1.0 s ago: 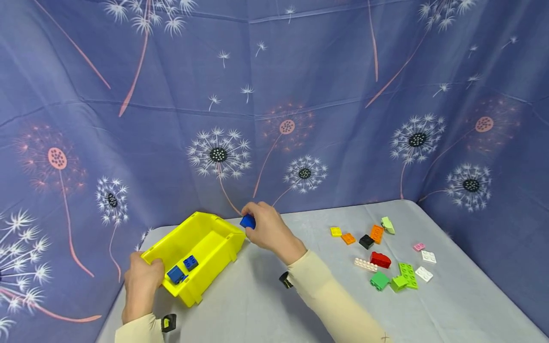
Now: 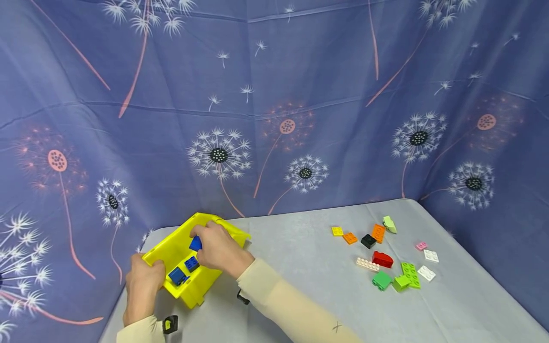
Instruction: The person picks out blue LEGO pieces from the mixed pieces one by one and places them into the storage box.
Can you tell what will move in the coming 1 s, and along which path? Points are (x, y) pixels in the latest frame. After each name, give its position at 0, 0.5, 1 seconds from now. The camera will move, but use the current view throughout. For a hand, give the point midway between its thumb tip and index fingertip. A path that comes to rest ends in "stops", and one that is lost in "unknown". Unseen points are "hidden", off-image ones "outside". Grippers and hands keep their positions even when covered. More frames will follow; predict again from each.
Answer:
small blue LEGO brick: (196, 244) (198, 252) (200, 259)

